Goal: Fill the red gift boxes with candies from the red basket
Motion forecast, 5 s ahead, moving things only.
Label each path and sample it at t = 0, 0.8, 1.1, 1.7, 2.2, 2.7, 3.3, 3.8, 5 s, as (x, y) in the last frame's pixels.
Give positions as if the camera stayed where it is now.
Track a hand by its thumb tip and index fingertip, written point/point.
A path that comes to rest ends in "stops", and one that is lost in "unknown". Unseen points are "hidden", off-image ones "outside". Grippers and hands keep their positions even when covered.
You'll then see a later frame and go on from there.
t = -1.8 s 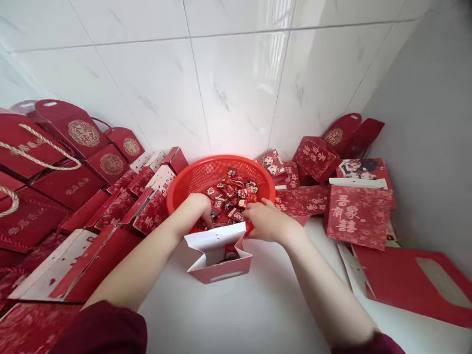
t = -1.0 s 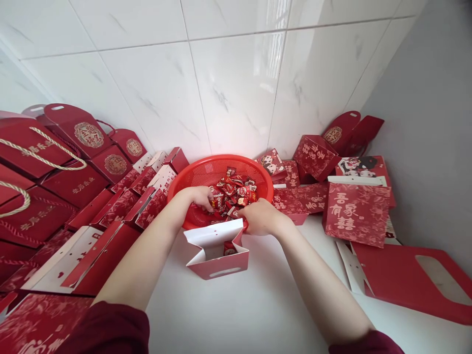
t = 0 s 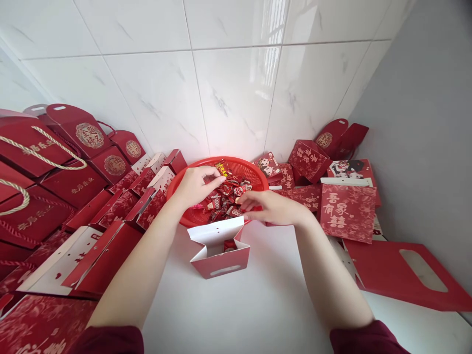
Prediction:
plain red gift box with oval window: (220, 252) (225, 254) (229, 274) (226, 259) (226, 262) (223, 256) (221, 256) (216, 268) outside
small red wrapped candy: hidden (232, 267) (257, 306) hidden hidden hidden hidden hidden hidden
left hand: (226, 179)/(221, 186) (207, 241)/(194, 255) (209, 260)/(198, 276) (213, 243)/(204, 245) (211, 251)/(208, 255) (214, 255)/(215, 244) (217, 271)/(218, 248) (198, 257)/(205, 249) outside
right hand: (245, 215)/(237, 205) (234, 265)/(229, 277) (254, 296)/(252, 317) (228, 239)/(216, 238) (242, 250)/(237, 239) (236, 244)/(237, 248) (226, 271)/(219, 257) (222, 265)/(214, 246) (211, 321)/(188, 318)

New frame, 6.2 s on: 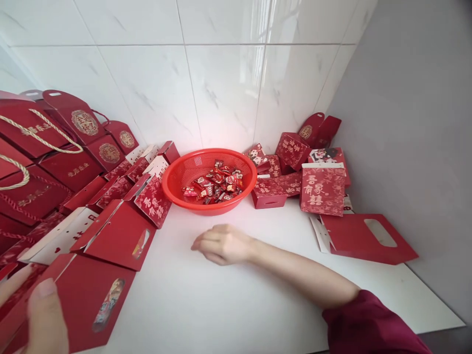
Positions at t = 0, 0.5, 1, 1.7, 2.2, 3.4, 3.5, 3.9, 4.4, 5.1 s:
red floral gift box with gold characters: (322, 189) (319, 189) (280, 191) (224, 224) (218, 238) (214, 234) (215, 234) (214, 237) stops
right hand: (203, 250)/(194, 250) (315, 176)/(310, 161) (284, 190)/(278, 193) (233, 218)/(226, 225) (241, 226)/(230, 228) (222, 217)/(221, 226) (219, 219)/(221, 226) (227, 216)/(217, 226) (233, 214)/(224, 222) (218, 194)/(204, 186)

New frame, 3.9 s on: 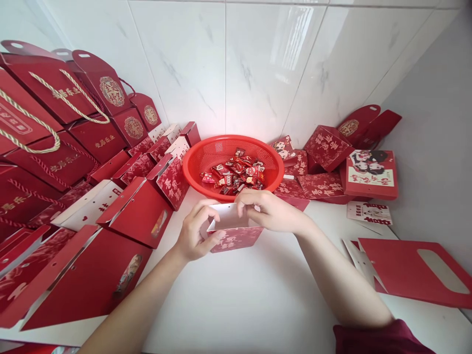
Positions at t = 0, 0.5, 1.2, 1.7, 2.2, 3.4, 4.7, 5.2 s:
red floral gift box with gold characters: (235, 229) (238, 232) (235, 232) (234, 232) (235, 233) (236, 235) (252, 213) (250, 213)
dark red wrapped candy: hidden hidden hidden hidden (231, 182) (237, 212) hidden hidden
left hand: (222, 229)/(219, 224) (209, 228)/(220, 228) (209, 231)/(220, 230) (208, 231)/(220, 230) (210, 231)/(222, 229) (209, 229)/(222, 229) (219, 175)/(216, 174) (221, 175)/(217, 175)
right hand: (253, 210)/(241, 219) (260, 209)/(250, 216) (238, 183)/(223, 173) (243, 194)/(219, 177) (237, 192)/(227, 180) (235, 221)/(226, 214) (265, 196)/(277, 206) (262, 194)/(274, 205)

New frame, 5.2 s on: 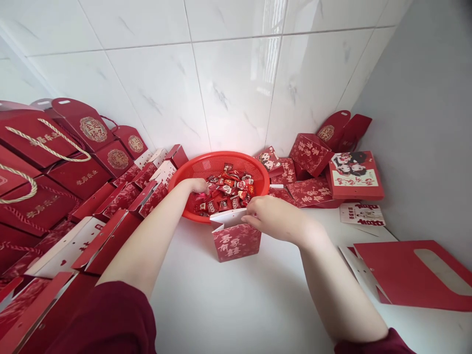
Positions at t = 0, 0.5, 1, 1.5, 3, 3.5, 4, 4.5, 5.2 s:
red floral gift box with gold characters: (236, 237) (236, 237) (236, 237) (234, 236) (234, 237) (236, 245) (238, 247) (234, 239) (233, 235)
orange-red candy with white lettering: hidden hidden hidden hidden (220, 169) (240, 224) (237, 239) hidden hidden
left hand: (212, 194)/(209, 194) (218, 198)/(207, 197) (225, 188)/(214, 195) (226, 188)/(232, 170) (225, 168)/(218, 177) (236, 228)/(225, 239) (230, 244)/(225, 252) (222, 224)/(227, 226) (246, 203)/(251, 185)
right hand: (246, 215)/(259, 225) (245, 215)/(258, 225) (244, 214)/(257, 226) (247, 212)/(256, 222) (245, 221)/(251, 223) (250, 242)/(253, 234) (251, 248)/(245, 238) unknown

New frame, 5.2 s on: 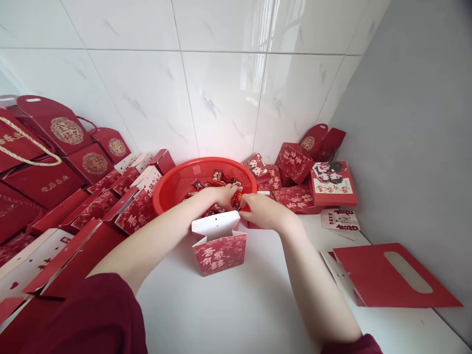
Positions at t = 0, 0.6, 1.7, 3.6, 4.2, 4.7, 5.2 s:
left hand: (234, 211)/(240, 192) (242, 204)/(239, 201) (231, 196)/(221, 195) unknown
right hand: (245, 211)/(246, 211) (236, 206)/(241, 208) (235, 203)/(242, 207) stops

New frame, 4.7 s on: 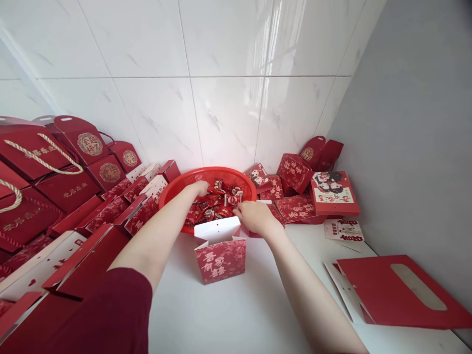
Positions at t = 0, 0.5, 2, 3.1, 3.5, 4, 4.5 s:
red floral gift box with gold characters: (221, 254) (221, 254) (235, 282) (222, 276) (228, 292) (243, 280) (229, 275)
orange-red candy with white lettering: hidden hidden (231, 282) (227, 292) (226, 296) (240, 280) hidden
red candy packet with cartoon print: hidden hidden (241, 216) (225, 225) (215, 261) (223, 253) (218, 276)
left hand: (214, 196)/(213, 192) (214, 192)/(212, 190) (219, 300)/(241, 278) (213, 275)/(237, 255) (213, 294)/(228, 282) (229, 281)/(234, 280) (218, 273)/(229, 268)
right hand: (237, 209)/(242, 216) (237, 208)/(242, 214) (240, 224)/(236, 216) (230, 235)/(217, 223) (227, 267)/(212, 268) (236, 254)/(237, 254) (236, 274)/(239, 277)

